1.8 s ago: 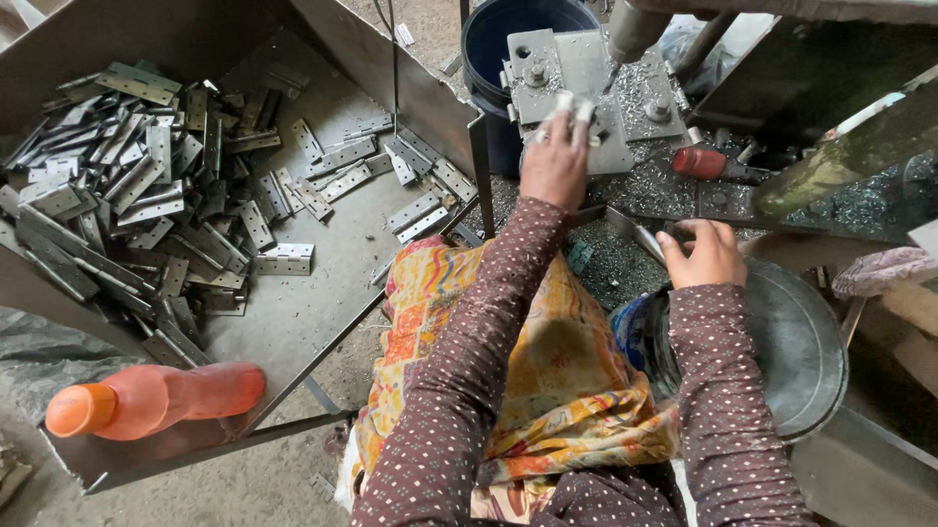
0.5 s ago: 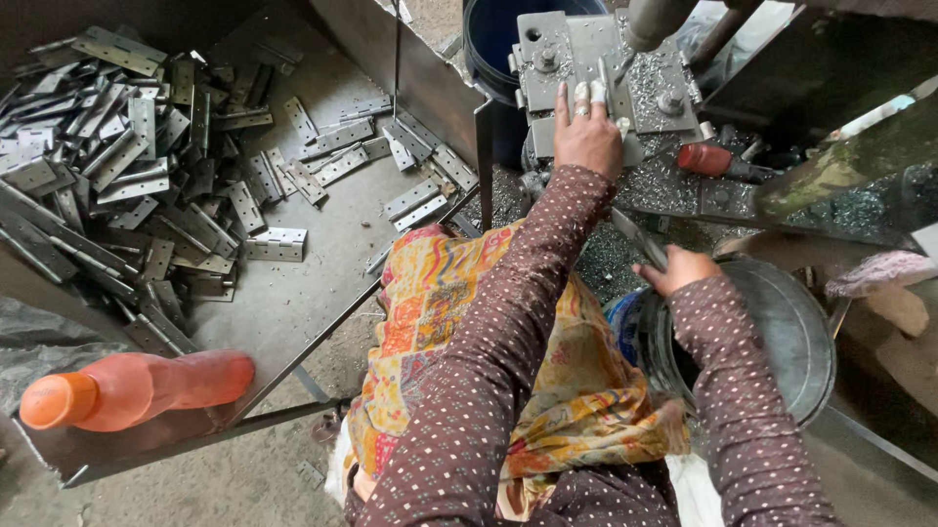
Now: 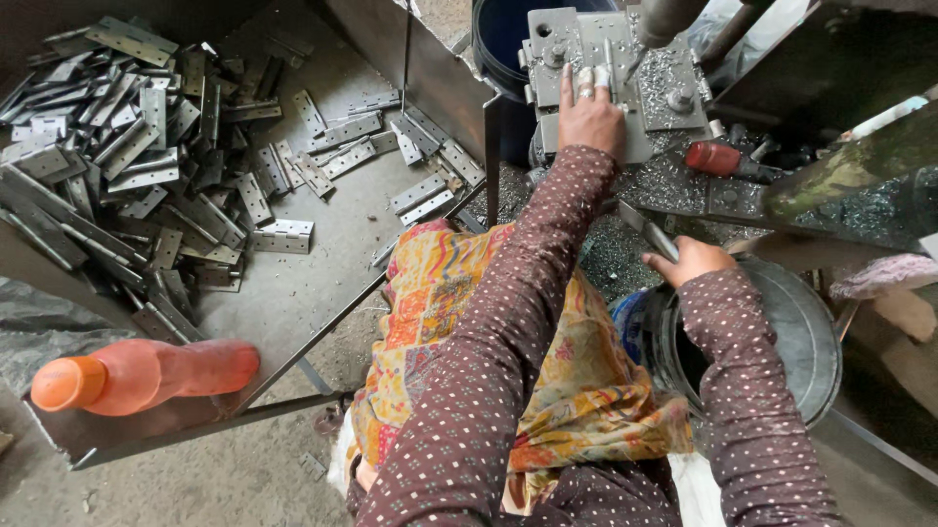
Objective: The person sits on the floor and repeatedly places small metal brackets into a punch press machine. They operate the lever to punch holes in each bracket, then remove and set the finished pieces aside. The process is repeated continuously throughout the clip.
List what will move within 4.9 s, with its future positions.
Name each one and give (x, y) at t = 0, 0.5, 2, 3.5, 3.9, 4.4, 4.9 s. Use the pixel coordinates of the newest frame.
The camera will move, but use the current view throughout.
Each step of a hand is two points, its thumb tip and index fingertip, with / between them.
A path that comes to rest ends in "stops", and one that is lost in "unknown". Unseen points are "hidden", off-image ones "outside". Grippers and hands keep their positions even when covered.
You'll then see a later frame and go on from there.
metal press lever handle: (648, 231) (638, 232) (631, 208) (632, 224) (631, 225) (632, 222) (640, 225)
tarnished steel hinge: (283, 236) (283, 236) (249, 259) (310, 304) (354, 266) hidden hidden
left hand: (606, 112)/(597, 122) (605, 122)/(598, 128) (316, 258)/(302, 242) (308, 294)/(306, 267) (360, 237)/(365, 235) (623, 158)/(627, 128) (595, 134)/(590, 124)

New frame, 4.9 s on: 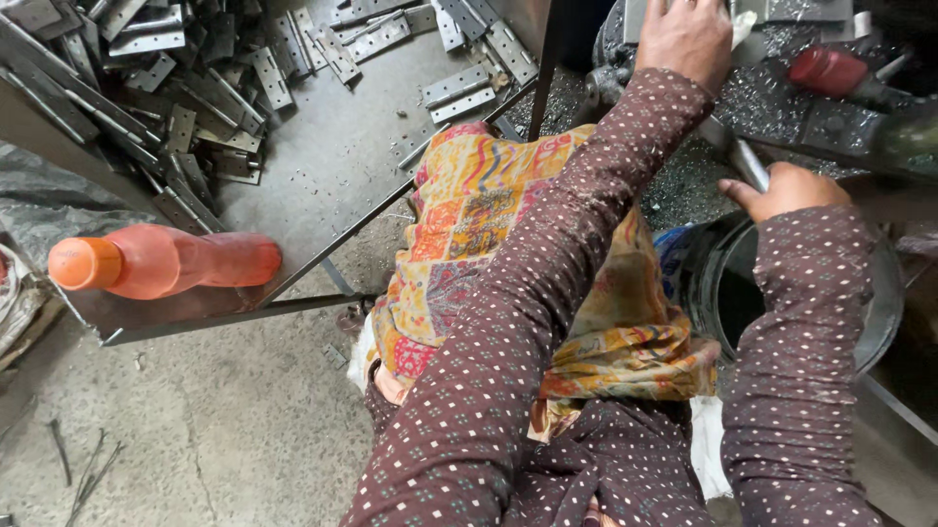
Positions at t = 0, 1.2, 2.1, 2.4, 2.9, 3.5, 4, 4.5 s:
metal press lever handle: (736, 152) (693, 171) (707, 164) (714, 158) (737, 146) (731, 146) (730, 147) (706, 168)
tarnished steel hinge: hidden outside outside outside (747, 49) outside outside outside
left hand: (717, 25)/(713, 10) (697, 36)/(689, 37) outside outside (742, 90)/(756, 50) (686, 16)/outside (726, 43)/(720, 8) (735, 30)/outside
right hand: (723, 184)/(774, 189) (690, 210)/(721, 213) (702, 203)/(736, 209) (712, 199)/(745, 208) (755, 164)/(791, 155) (747, 169)/(778, 160) (742, 172)/(774, 162) (701, 208)/(729, 218)

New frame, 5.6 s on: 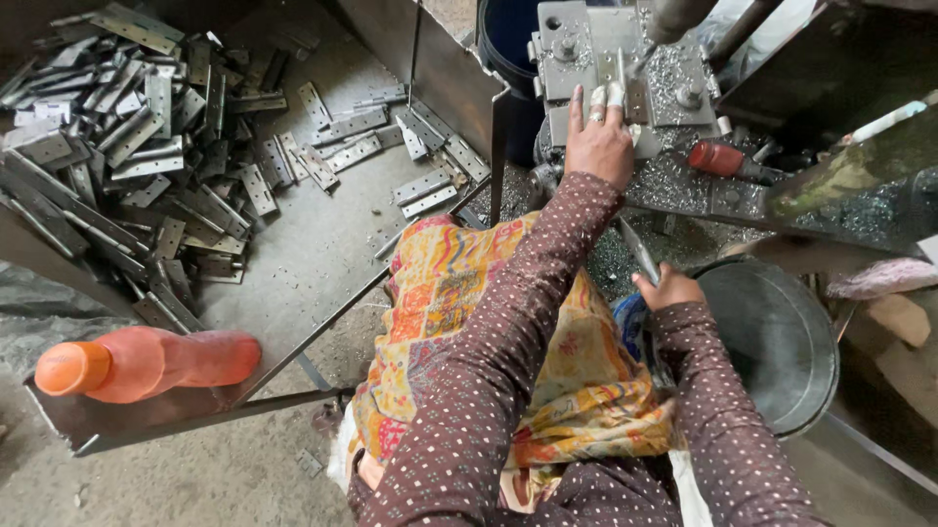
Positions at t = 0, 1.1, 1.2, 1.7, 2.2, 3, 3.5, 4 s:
metal press lever handle: (633, 243) (638, 252) (638, 247) (629, 215) (657, 223) (636, 211) (626, 219) (634, 234)
tarnished steel hinge: (620, 82) (616, 48) (611, 47) (599, 53) stops
steel hinge: (380, 97) (380, 97) (380, 97) (380, 97) (402, 107) (351, 223) (378, 181) (605, 138)
steel hinge: (350, 124) (350, 124) (350, 124) (350, 124) (341, 143) (332, 275) stops
steel hinge: (352, 152) (352, 152) (352, 152) (352, 152) (348, 164) (376, 243) (335, 299) (335, 299)
left hand: (619, 146)/(612, 149) (625, 118)/(616, 126) (619, 125)/(611, 129) (386, 157)/(357, 123) (383, 127)/(370, 95) (340, 239)/(328, 220) (357, 209)/(346, 195) (598, 168)/(597, 139)
right hand: (631, 281)/(655, 281) (635, 284)/(664, 285) (630, 280)/(659, 276) (640, 253)/(672, 262) (662, 263)/(683, 271) (648, 254)/(681, 260) (639, 259)/(670, 261) (638, 267)/(672, 266)

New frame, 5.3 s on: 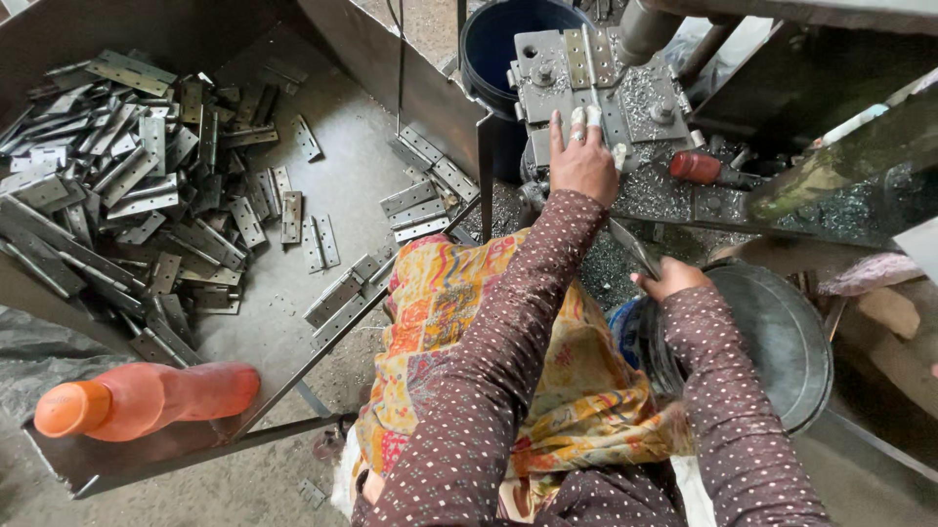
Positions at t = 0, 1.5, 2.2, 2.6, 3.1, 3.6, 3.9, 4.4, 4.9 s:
steel hinge: (598, 117) (598, 78) (596, 61) (610, 137) (625, 118) (596, 144) (608, 123) (601, 122) (600, 119)
left hand: (611, 152)/(594, 139) (601, 125)/(594, 131) (600, 123)/(595, 130) (614, 199)/(605, 201) (644, 136)/(651, 119) (610, 183)/(585, 143) (612, 155)/(600, 119) (611, 154)/(594, 132) (603, 164)/(588, 137)
right hand: (635, 275)/(660, 272) (635, 278)/(662, 281) (625, 286)/(649, 289) (663, 235)/(688, 233) (675, 231)/(699, 229) (667, 239)/(689, 235) (658, 245)/(683, 240) (625, 278)/(649, 272) (619, 291)/(640, 294)

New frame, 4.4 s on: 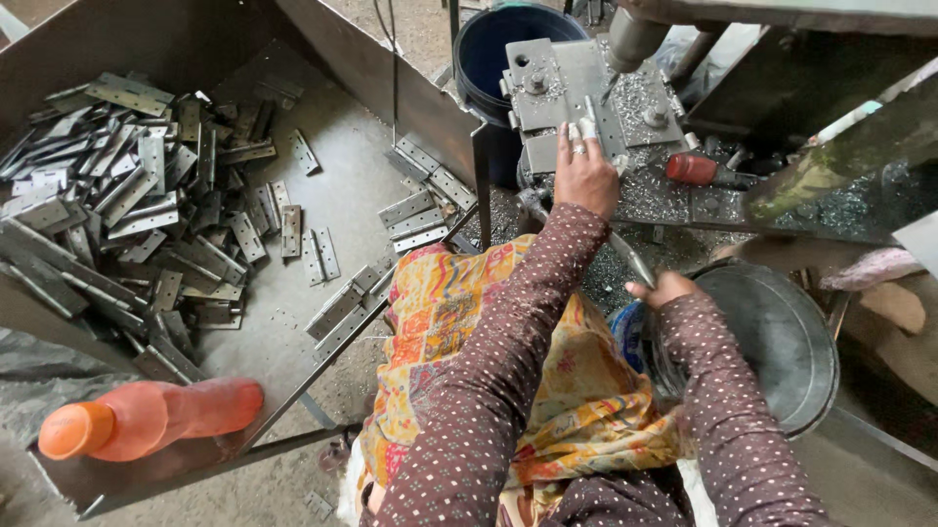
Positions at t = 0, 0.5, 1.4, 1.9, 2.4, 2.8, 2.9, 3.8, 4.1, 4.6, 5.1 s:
metal press lever handle: (623, 250) (620, 256) (636, 232) (630, 231) (619, 243) (625, 251) (627, 241) (626, 210) stops
steel hinge: (594, 123) (592, 120) (586, 81) (580, 80) hidden hidden hidden (571, 68) stops
steel hinge: (333, 310) (333, 310) (333, 310) (333, 310) (333, 310) (333, 310) (333, 310) (333, 310) (326, 285) (314, 310) (314, 316)
left hand: (605, 154)/(587, 133) (598, 165)/(581, 138) (594, 138)/(586, 146) (581, 128)/(578, 123) (587, 136)/(585, 140) (599, 110)/(595, 112) (597, 105)/(597, 107) (326, 299)/(320, 287) (319, 310)/(316, 297) (323, 335)/(307, 324) (311, 341)/(301, 328)
right hand: (624, 278)/(649, 270) (620, 291)/(641, 293) (638, 266)/(670, 267) (633, 264)/(663, 263) (620, 277)/(651, 278) (623, 275)/(654, 278) (623, 277)/(654, 281) (644, 251)/(677, 254) (639, 250)/(675, 251) stops

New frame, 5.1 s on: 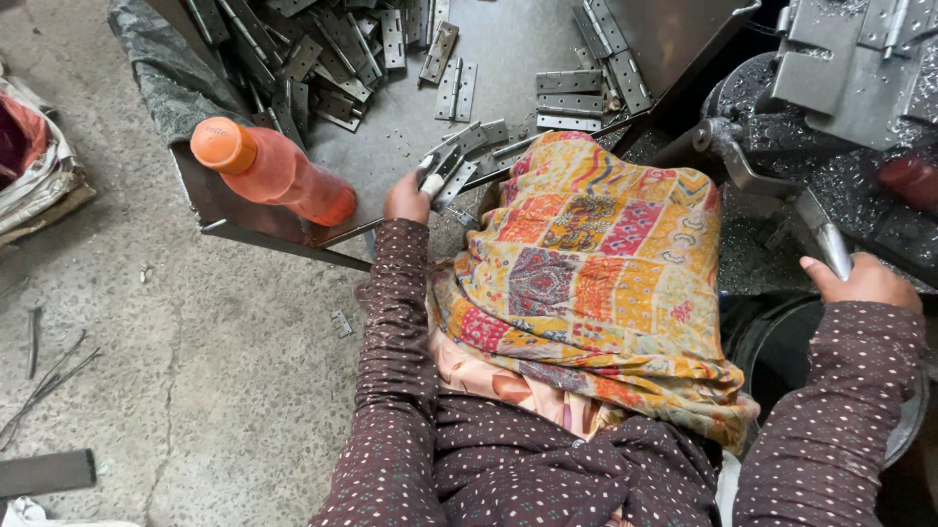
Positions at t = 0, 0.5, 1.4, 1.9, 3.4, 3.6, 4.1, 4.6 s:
metal press lever handle: (813, 217) (803, 238) (801, 240) (773, 261) (771, 267) (777, 264) (776, 260) (843, 252)
steel hinge: (438, 165) (599, 95) (869, 100) (878, 97) (893, 59) (897, 51) (915, 22) (884, 148)
left hand: (427, 187)/(424, 169) (584, 113)/(574, 83) (844, 149)/(831, 136) (859, 145)/(843, 136) (857, 116)/(833, 126) (848, 122)/(825, 132) (863, 96)/(846, 104) (863, 187)/(878, 161)
right hand: (806, 263)/(849, 279) (795, 279)/(831, 293) (789, 281)/(821, 294) (757, 295)/(779, 308) (762, 295)/(785, 311) (755, 295)/(777, 301) (754, 297)/(771, 309) (880, 260)/(906, 269)

